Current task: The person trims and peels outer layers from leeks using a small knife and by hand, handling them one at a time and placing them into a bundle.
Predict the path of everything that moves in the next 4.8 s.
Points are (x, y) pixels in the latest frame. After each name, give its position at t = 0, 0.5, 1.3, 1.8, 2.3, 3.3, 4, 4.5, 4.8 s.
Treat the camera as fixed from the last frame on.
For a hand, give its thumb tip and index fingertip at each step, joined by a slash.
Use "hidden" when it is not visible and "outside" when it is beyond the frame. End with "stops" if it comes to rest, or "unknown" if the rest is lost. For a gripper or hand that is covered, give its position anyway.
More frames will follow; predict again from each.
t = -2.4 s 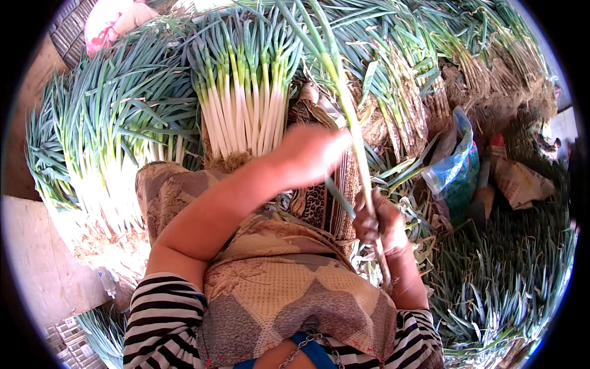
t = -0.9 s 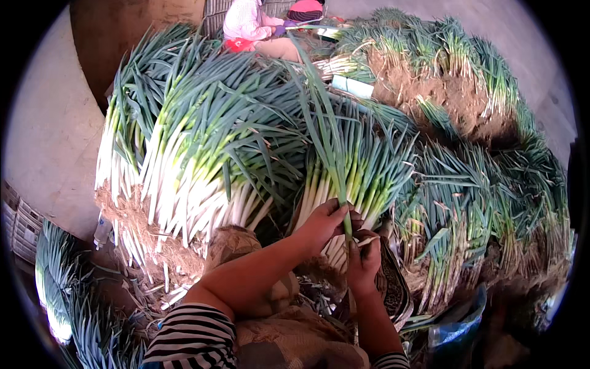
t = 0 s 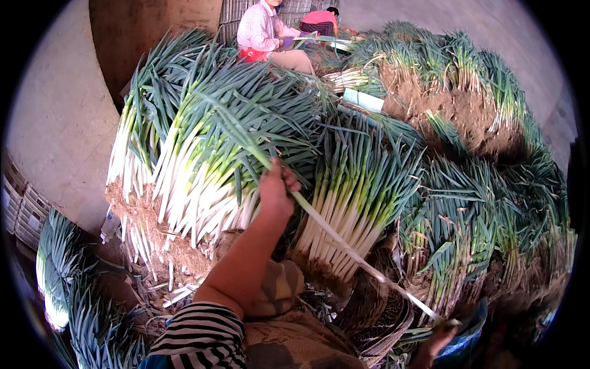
slender leek with green leaves: (284, 182) (291, 199) (321, 217) (320, 211) (328, 209) (362, 220) (373, 218) (369, 220) (362, 207)
left hand: (274, 158)/(282, 168) (278, 162)/(287, 182) (334, 181)/(333, 206) (315, 181)/(320, 195) (338, 185)/(339, 200) (352, 247)/(357, 239) (366, 233)/(363, 230) (366, 231)/(362, 229) (368, 212)/(364, 215)
right hand: (445, 324)/(446, 321) (403, 305)/(414, 293) (328, 274)/(316, 283) (425, 319)/(418, 324) (379, 328)/(393, 315) (356, 256)/(353, 257) (357, 259)/(353, 259) (360, 259)/(360, 257) (359, 254)/(365, 251)

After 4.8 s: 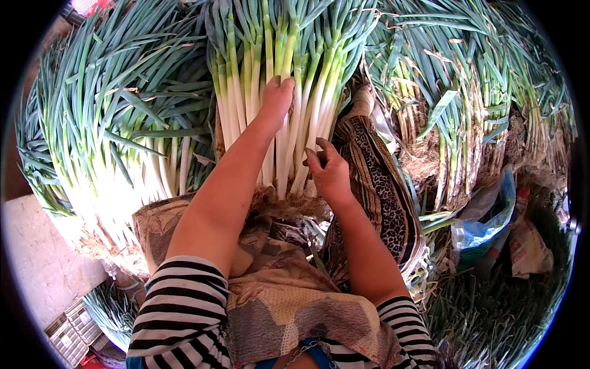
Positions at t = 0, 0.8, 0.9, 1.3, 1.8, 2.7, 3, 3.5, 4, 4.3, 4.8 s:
slender leek with green leaves: (286, 74) (280, 62) (282, 63) (288, 60) (299, 56) (324, 79) (327, 85) (326, 90) stops
left hand: (295, 80)/(290, 87) (287, 62)/(290, 73) (285, 63)/(290, 72) (298, 67)/(293, 64) (306, 83)/(295, 67) (319, 105)/(314, 80) (324, 105)/(319, 85) (301, 183)/(298, 153) (307, 179)/(303, 152) (299, 169)/(299, 151) (319, 171)/(325, 155)
right hand: (307, 153)/(317, 141) (296, 159)/(309, 148) (297, 162)/(309, 147) (295, 161)/(302, 150) (311, 70)/(317, 63) (319, 54)/(316, 50) (342, 59)/(342, 52) (325, 95)/(346, 87) (340, 118)/(344, 114) (437, 172)/(443, 170) (438, 176)/(447, 172)

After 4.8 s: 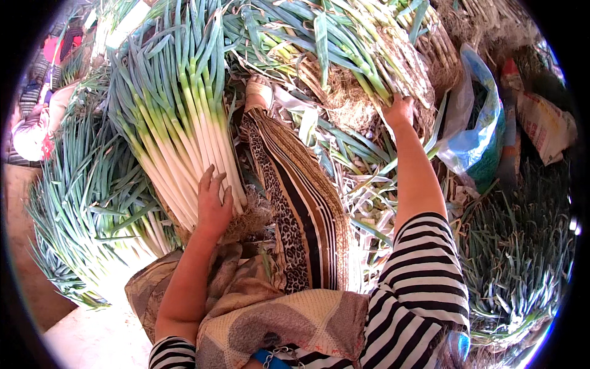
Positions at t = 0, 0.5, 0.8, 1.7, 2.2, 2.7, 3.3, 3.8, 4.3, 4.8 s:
thick leek with broad green leaves: (378, 85) (384, 201) (374, 251) (190, 138) (283, 219) (285, 227) (171, 235) (111, 177) (68, 180) (57, 209)
left hand: (227, 190)/(223, 174) (312, 184)/(309, 162) (378, 248)/(384, 208) (96, 167)/(126, 150) (244, 241)/(289, 216) (285, 254)/(301, 223) (95, 201)/(124, 215) (57, 205)/(68, 199) (41, 228)/(42, 195) (46, 232)/(47, 219)
right hand: (384, 108)/(394, 98) (387, 243)/(385, 239) (371, 283)/(382, 267) (435, 266)/(450, 257) (317, 294)/(324, 260) (337, 253)/(340, 245) (439, 233)/(430, 240) (473, 258)/(481, 255) (346, 257)/(340, 248) (281, 255)/(273, 252)

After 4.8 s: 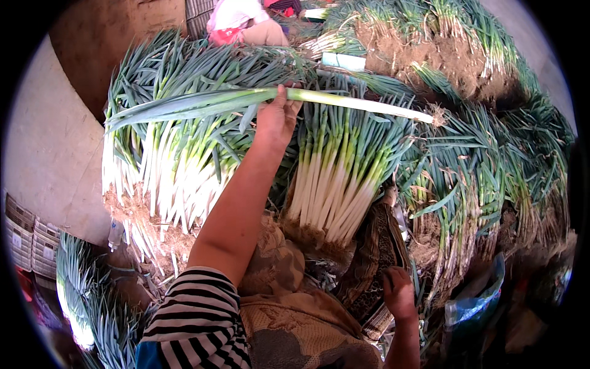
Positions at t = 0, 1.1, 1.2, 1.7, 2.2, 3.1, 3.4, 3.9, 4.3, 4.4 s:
thick leek with broad green leaves: (288, 94) (285, 103) (280, 107) (286, 112) (269, 83) (274, 93) (278, 96) (312, 114) (373, 177) (370, 188)
left hand: (280, 85)/(287, 85) (274, 85)/(283, 90) (267, 89)/(276, 95) (259, 92)/(271, 97) (251, 74)/(258, 74) (252, 84)/(261, 84) (260, 86)/(269, 87) (301, 101)/(306, 106) (372, 164)/(371, 157) (368, 160)/(372, 156)
right hand: (388, 277)/(387, 272) (371, 191)/(372, 173) (368, 186)/(368, 175) (472, 203)/(465, 207) (408, 325)/(412, 325) (393, 326)/(397, 325) (391, 322)/(395, 320) (429, 273)/(436, 264) (382, 245)/(392, 235) (380, 260)/(371, 264)

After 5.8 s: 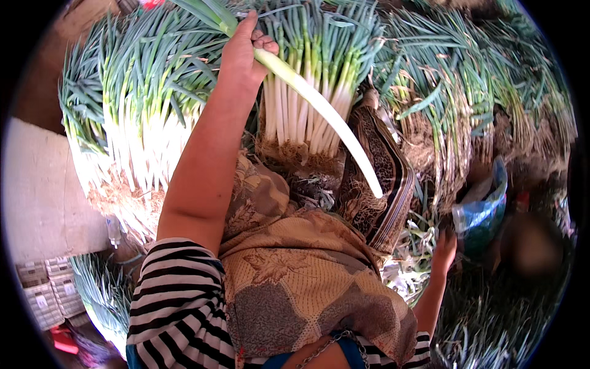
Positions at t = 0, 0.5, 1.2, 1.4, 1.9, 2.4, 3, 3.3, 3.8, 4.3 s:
thick leek with broad green leaves: (263, 57) (261, 83) (279, 91) (294, 84) (216, 54) (226, 45) (237, 56) (239, 54) (222, 66) (290, 60)
left hand: (253, 14)/(249, 31) (266, 30)/(261, 51) (287, 56)/(294, 71) (311, 66)/(307, 84) (210, 25)/(213, 42) (201, 20)/(216, 27) (220, 32)/(220, 44) (228, 32)/(229, 40) (212, 43)/(213, 51) (298, 32)/(293, 38)
right hand: (441, 231)/(445, 228) (317, 161)/(318, 147) (322, 164)/(311, 168) (350, 153)/(342, 154) (440, 223)/(451, 215) (299, 198)/(280, 194) (292, 180)/(299, 165) (289, 181)/(293, 169) (406, 254)/(387, 248) (327, 190)/(340, 164)

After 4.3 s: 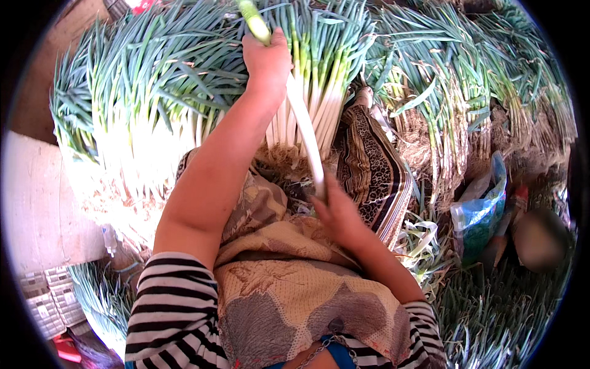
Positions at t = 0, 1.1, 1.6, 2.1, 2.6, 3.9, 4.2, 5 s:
thick leek with broad green leaves: (278, 60) (315, 85) (313, 89) (320, 87) (310, 78) stops
leek with a yellowing outer leaf: hidden hidden hidden hidden (431, 141) (402, 143) (366, 147) (335, 91)
left hand: (281, 30)/(276, 37) (306, 126)/(310, 114) (300, 127)/(304, 120) (305, 126)/(306, 108) (314, 135)/(308, 108) (401, 135)/(405, 123) (368, 107)/(376, 114) (328, 63)/(331, 70)
right hand: (317, 198)/(331, 170) (298, 146)/(306, 153) (299, 145)/(300, 157) (299, 154)/(300, 158) (425, 163)/(437, 162) (404, 191)/(404, 178) (364, 165)/(365, 157) (445, 239)/(455, 236)

